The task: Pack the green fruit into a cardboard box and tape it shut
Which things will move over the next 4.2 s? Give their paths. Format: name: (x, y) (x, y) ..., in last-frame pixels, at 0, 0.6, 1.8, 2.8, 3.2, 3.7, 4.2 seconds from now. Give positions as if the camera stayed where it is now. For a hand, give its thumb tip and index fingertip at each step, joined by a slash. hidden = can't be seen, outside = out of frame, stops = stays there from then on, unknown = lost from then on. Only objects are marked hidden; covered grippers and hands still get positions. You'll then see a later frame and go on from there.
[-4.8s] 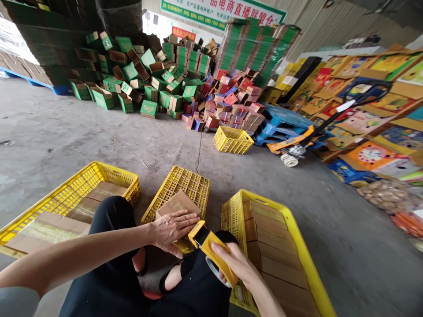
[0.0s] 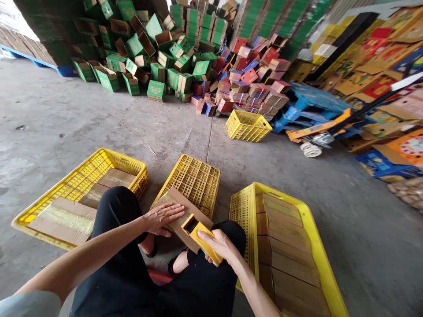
brown cardboard box: (182, 218) (182, 219) (174, 205) (175, 205) (175, 205) (177, 209) (178, 209)
yellow tape dispenser: (202, 239) (201, 242) (192, 237) (199, 247) (202, 252) (205, 262) (207, 264)
left hand: (170, 235)/(184, 213) (179, 246)/(191, 217) (174, 239)/(186, 212) unknown
right hand: (198, 230)/(202, 245) (198, 232)/(203, 247) (190, 226)/(192, 240) (197, 235)/(199, 252) (201, 242)/(203, 255) (204, 248)/(206, 265) (204, 250)/(207, 265)

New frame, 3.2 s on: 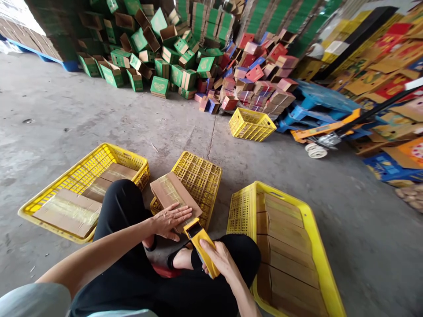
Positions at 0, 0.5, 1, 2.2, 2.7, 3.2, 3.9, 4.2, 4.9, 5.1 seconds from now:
yellow tape dispenser: (202, 247) (204, 254) (205, 257) (214, 267) (206, 252) (223, 224) (209, 198) stops
left hand: (180, 241)/(193, 214) (180, 243)/(195, 218) (181, 249)/(198, 226) (195, 207)/(197, 196) (196, 207)/(197, 196) (196, 208)/(198, 197) (197, 207)/(199, 195) (192, 201)/(192, 188) (160, 185)/(159, 191) unknown
right hand: (201, 237)/(202, 250) (203, 243)/(205, 260) (204, 246)/(205, 260) (211, 256)/(214, 274) (202, 238)/(205, 256) (221, 221)/(223, 229) (197, 221)/(202, 214) (186, 215)/(187, 213) (204, 208)/(206, 205) (193, 209)/(201, 202)

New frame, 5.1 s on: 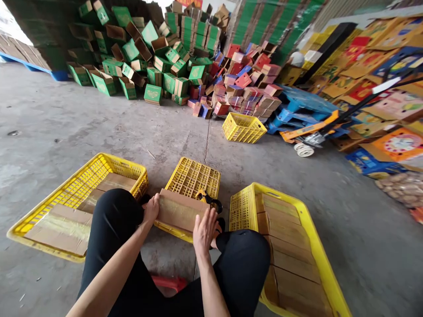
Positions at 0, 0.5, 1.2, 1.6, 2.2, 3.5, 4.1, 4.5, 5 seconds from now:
right hand: (196, 215)/(203, 208) (168, 216)/(169, 202) (198, 220)/(203, 209) (206, 220)/(209, 209) (202, 218)/(209, 208) (193, 219)/(200, 209) (193, 218)/(197, 206) (180, 216)/(183, 203) (191, 219)/(199, 205)

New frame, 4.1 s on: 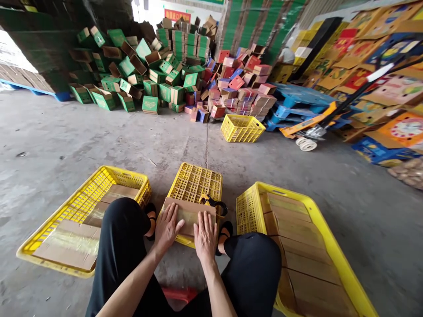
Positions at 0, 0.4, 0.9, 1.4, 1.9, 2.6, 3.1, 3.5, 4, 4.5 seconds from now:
left hand: (182, 220)/(178, 205) (186, 224)/(184, 209) (180, 219)/(178, 204) (188, 225)/(191, 213) (181, 223)/(180, 210) (188, 226)/(190, 212) (194, 225)/(195, 214) (186, 214)/(189, 206) (191, 231)/(194, 216) (190, 237)/(197, 220)
right hand: (196, 224)/(200, 212) (184, 223)/(185, 210) (195, 226)/(202, 210) (191, 227)/(192, 213) (195, 224)/(200, 215) (191, 235)/(194, 211) (200, 236)/(196, 214) (202, 224)/(203, 211) (191, 238)/(194, 215) (202, 244)/(200, 222)

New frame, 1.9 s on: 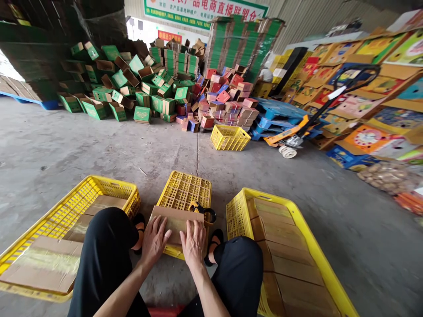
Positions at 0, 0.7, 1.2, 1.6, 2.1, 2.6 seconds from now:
left hand: (169, 231)/(167, 217) (176, 234)/(178, 219) (182, 232)/(183, 220) (175, 221)/(177, 213) (179, 238)/(182, 222) (178, 245)/(185, 226)
right hand: (183, 231)/(188, 221) (179, 242)/(182, 218) (188, 243)/(184, 220) (190, 230)/(191, 217) (179, 246)/(182, 222) (190, 251)/(188, 228)

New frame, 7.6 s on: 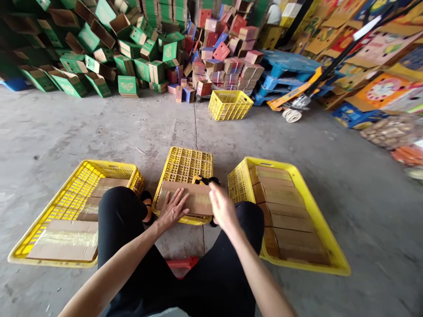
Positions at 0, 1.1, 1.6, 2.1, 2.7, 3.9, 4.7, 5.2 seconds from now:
left hand: (188, 209)/(189, 195) (186, 206)/(186, 192) (187, 205)/(184, 190) (190, 212)/(188, 193) (189, 214)/(187, 194) (176, 210)/(176, 193) (185, 211)/(186, 195) (182, 210)/(177, 190)
right hand: (209, 194)/(208, 187) (191, 205)/(192, 193) (190, 205)/(194, 191) (190, 211)/(189, 192) (196, 212)/(197, 195) (201, 215)/(206, 200) (196, 213)/(189, 197) (197, 211)/(204, 194)

